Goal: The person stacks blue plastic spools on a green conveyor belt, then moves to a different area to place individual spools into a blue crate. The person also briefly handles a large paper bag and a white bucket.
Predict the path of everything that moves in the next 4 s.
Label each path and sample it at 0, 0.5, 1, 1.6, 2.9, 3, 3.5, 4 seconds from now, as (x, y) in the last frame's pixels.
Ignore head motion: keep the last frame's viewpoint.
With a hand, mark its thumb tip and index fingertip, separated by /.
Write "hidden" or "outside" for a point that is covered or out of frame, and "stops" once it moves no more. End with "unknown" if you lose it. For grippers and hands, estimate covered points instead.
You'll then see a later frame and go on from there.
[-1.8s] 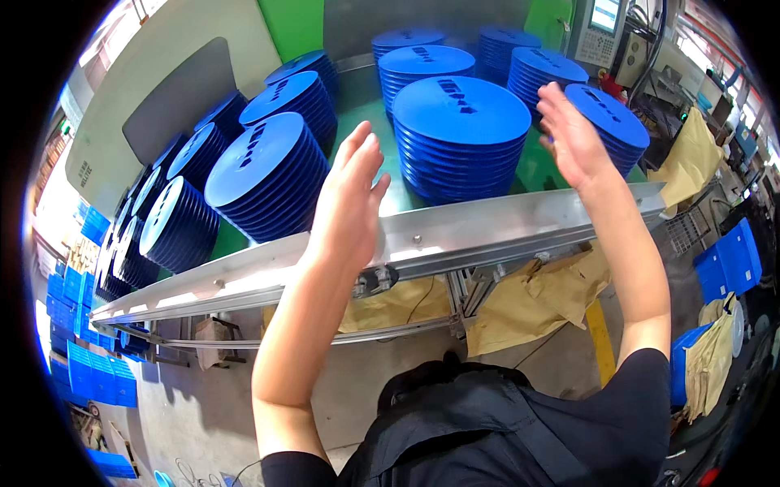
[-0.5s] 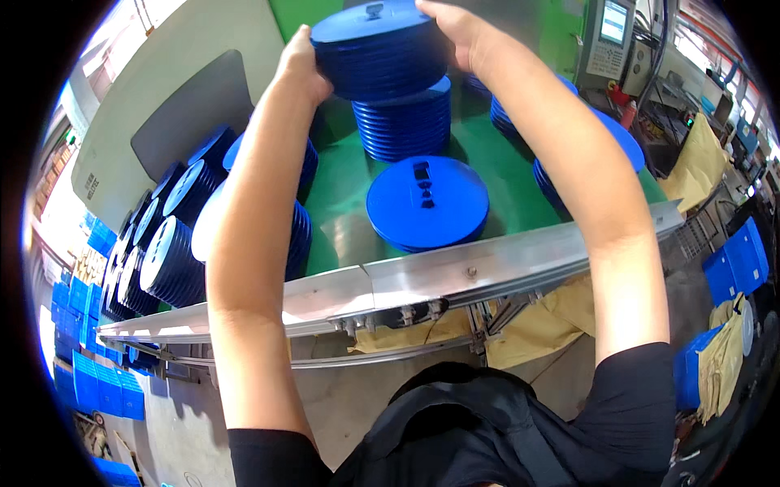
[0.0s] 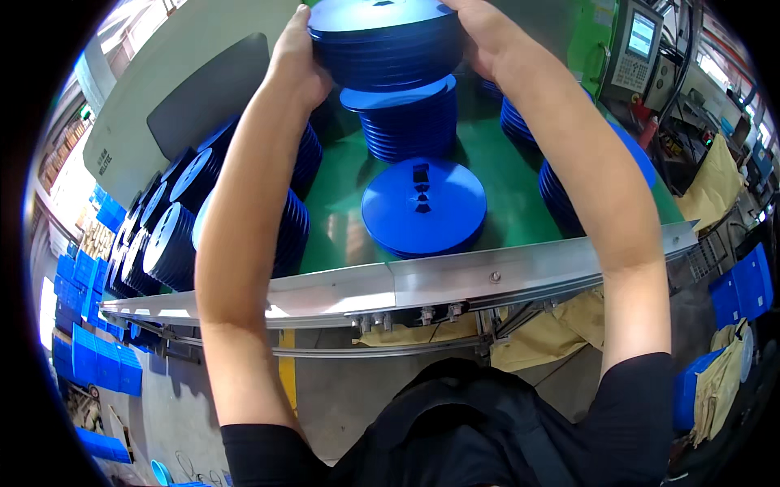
stack of blue plastic spools: (386, 39) (360, 188) (388, 189) (380, 184) stops
blue plastic spool: (392, 95) (392, 95) (362, 102) (361, 50) (560, 280) hidden hidden hidden
left hand: (303, 13)/(343, 14) (285, 164)/(321, 162) (316, 167)/(345, 169) (264, 231)/(268, 188) (447, 361)/(460, 351) (445, 361)/(457, 350) (431, 394)/(438, 367) (441, 40)/(439, 36)
right hand: outside/(399, 6) (408, 139)/(405, 149) (372, 100)/(382, 55) (398, 50)/(397, 39) (570, 298)/(570, 299) (568, 295)/(569, 294) (719, 275)/(725, 274) (627, 85)/(613, 70)

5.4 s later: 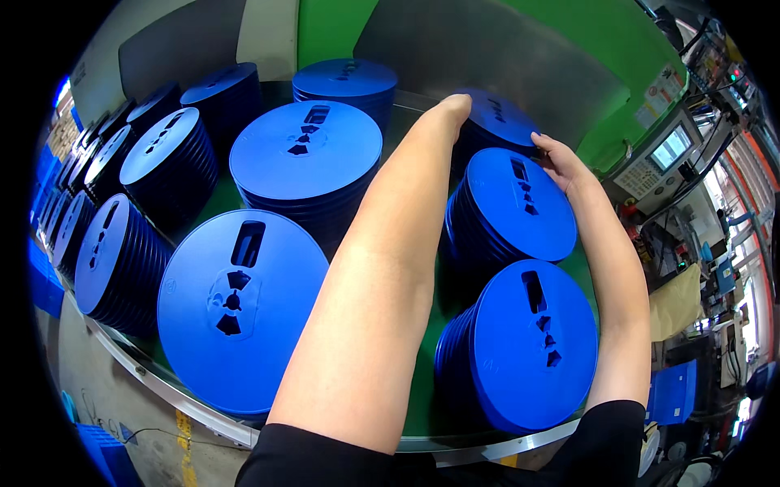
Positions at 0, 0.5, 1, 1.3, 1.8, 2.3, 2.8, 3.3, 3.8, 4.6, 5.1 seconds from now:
stack of blue plastic spools: (497, 122) (514, 51) (372, 11) (348, 43) hidden hidden hidden hidden hidden (325, 61) (404, 61)
small bunch of blue spools: hidden (471, 144) (471, 144) (471, 144) (471, 144) (464, 146) (460, 146) (470, 123) (474, 92) (648, 209) (629, 318)
left hand: (472, 95)/(459, 110) (475, 14)/(473, 27) outside (307, 21)/(307, 36) unknown
right hand: (531, 132)/(523, 134) (559, 60)/(549, 67) outside (394, 8)/(376, 32) (443, 113)/(464, 113) (471, 166)/(472, 129) (472, 159)/(464, 123) (476, 100)/(484, 96) (508, 67)/(499, 44) (684, 277)/(679, 238) (638, 376)/(644, 347)

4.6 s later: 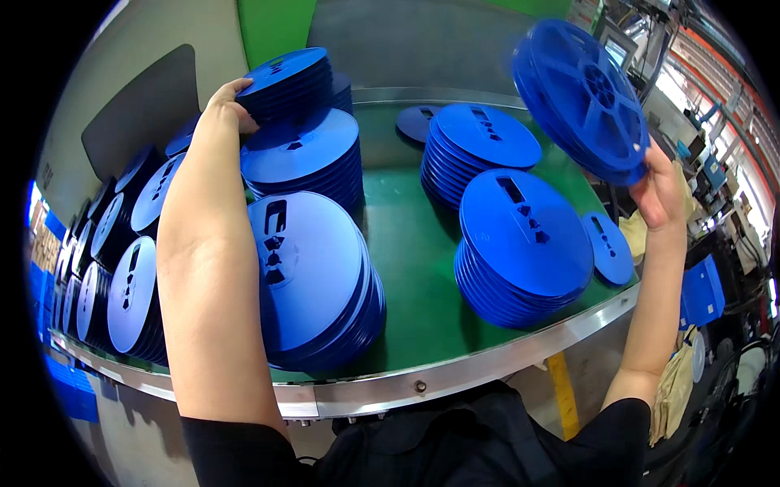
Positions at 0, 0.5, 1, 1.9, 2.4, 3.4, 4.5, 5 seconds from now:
stack of blue plastic spools: (286, 85) (365, 64) (374, 77) (412, 103) (419, 101) hidden (416, 124) (416, 124)
small bunch of blue spools: (580, 102) (614, 203) (634, 215) (652, 268) (643, 290) (620, 78) (100, 299) (123, 298)
blue plastic spool: hidden hidden (555, 118) hidden hidden hidden (487, 69) (407, 108)
left hand: (247, 79)/(250, 90) (313, 41)/(311, 45) (337, 50)/(334, 49) (375, 101)/(373, 104) (393, 109)/(374, 109) outside (90, 379)/(84, 353) (109, 388)/(98, 364)
right hand: (638, 145)/(621, 118) (644, 251)/(639, 226) (648, 263)/(645, 243) (645, 318)/(654, 296) (642, 338)/(651, 319) (619, 82)/(595, 59) (515, 82)/(504, 63) (425, 102)/(426, 88)

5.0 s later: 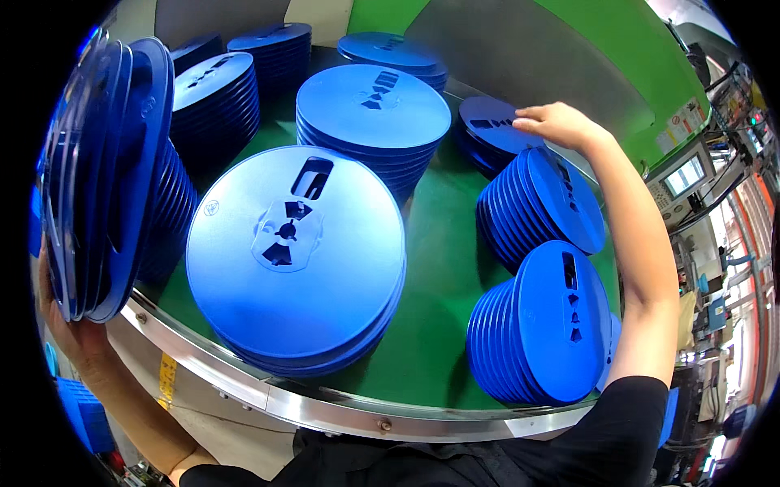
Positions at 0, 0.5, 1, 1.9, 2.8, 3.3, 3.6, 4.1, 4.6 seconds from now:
stack of blue plastic spools: (487, 146) (487, 159) (504, 160) (499, 180) stops
small bunch of blue spools: (107, 180) (117, 189) (105, 205) (170, 417) outside (202, 478) (213, 480) (233, 470) outside
blue plastic spool: (497, 123) hidden hidden (511, 158) stops
blue plastic spool: hidden hidden hidden hidden (182, 481) (206, 467) (232, 458) (295, 462) outside
left hand: (56, 276)/(55, 245) (68, 277)/(61, 251) (62, 286)/(60, 259) (136, 449)/(122, 398) (142, 475)/(143, 446) (172, 485)/(166, 448) (195, 478)/(186, 445) (218, 474)/(218, 447) outside/(279, 474)
right hand: (515, 126)/(519, 112) (472, 152)/(455, 125) (485, 143)/(477, 122) outside/(237, 429) outside (227, 479)/(231, 464) (250, 476)/(251, 464) outside/(316, 481) outside

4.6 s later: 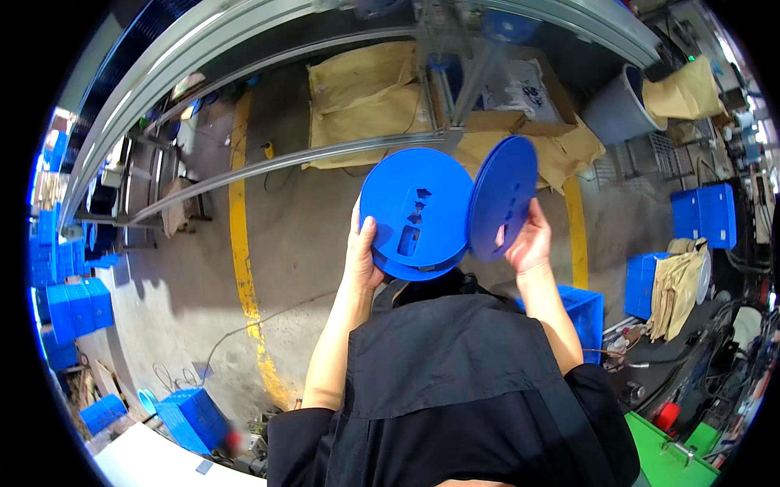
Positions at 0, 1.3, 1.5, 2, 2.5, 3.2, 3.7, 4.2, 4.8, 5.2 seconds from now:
small bunch of blue spools: (416, 213) (592, 224) (596, 221) (499, 141) (445, 115) (404, 124) (389, 124) (419, 111) (581, 178) (635, 301)
blue plastic spool: (502, 197) (620, 238) (625, 220) (642, 38) hidden hidden outside outside hidden hidden
left hand: (375, 219)/(373, 192) (589, 200)/(587, 198) (578, 208)/(569, 195) (474, 143)/(464, 128) (412, 114)/(406, 104) (378, 137)/(370, 128) (362, 139)/(357, 131) (391, 120)/(384, 111) (575, 157)/(571, 145) (655, 280)/(647, 279)
right hand: (532, 200)/(512, 192) (660, 260)/(651, 247) (652, 235)/(648, 220) (684, 74)/(683, 52) unknown

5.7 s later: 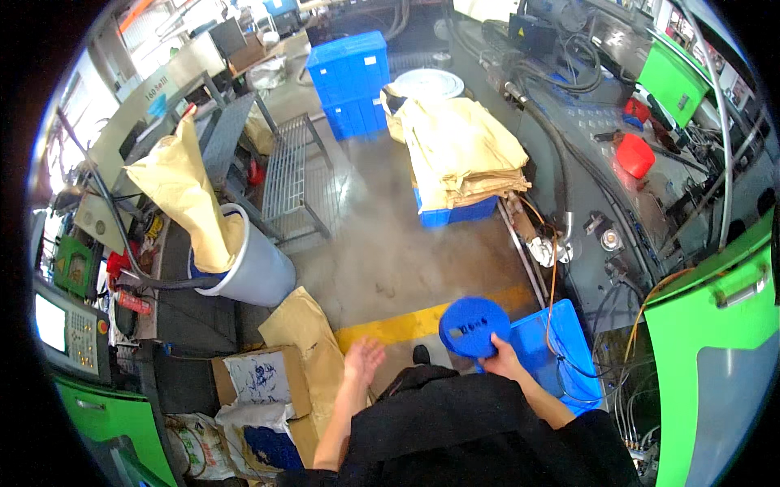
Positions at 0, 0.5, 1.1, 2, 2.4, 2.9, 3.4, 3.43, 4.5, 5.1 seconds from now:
small bunch of blue spools: (474, 328) (459, 204) (466, 177) outside (609, 4) (553, 129) (532, 164) (531, 159) (335, 160) (389, 348)
large brown paper bag: (461, 146) (461, 146) (461, 146) (466, 41) (470, 109) (409, 103) (430, 66) (430, 64) (407, 187) (367, 327)
left hand: (362, 339)/(367, 337) (366, 246)/(370, 248) (380, 213)/(383, 220) (361, 166)/(368, 169) (360, 143)/(375, 140) (361, 40)/(364, 40) (419, 20)/(418, 10) (417, 18)/(417, 8) (353, 216)/(323, 221) (400, 405)/(373, 417)
right hand: (494, 335)/(484, 334) (474, 208)/(468, 212) (475, 178)/(476, 191) outside (608, 20)/(592, 17) (563, 129)/(552, 133) (547, 161)/(540, 166) (547, 156)/(539, 162) (351, 129)/(337, 147) (388, 271)/(381, 274)

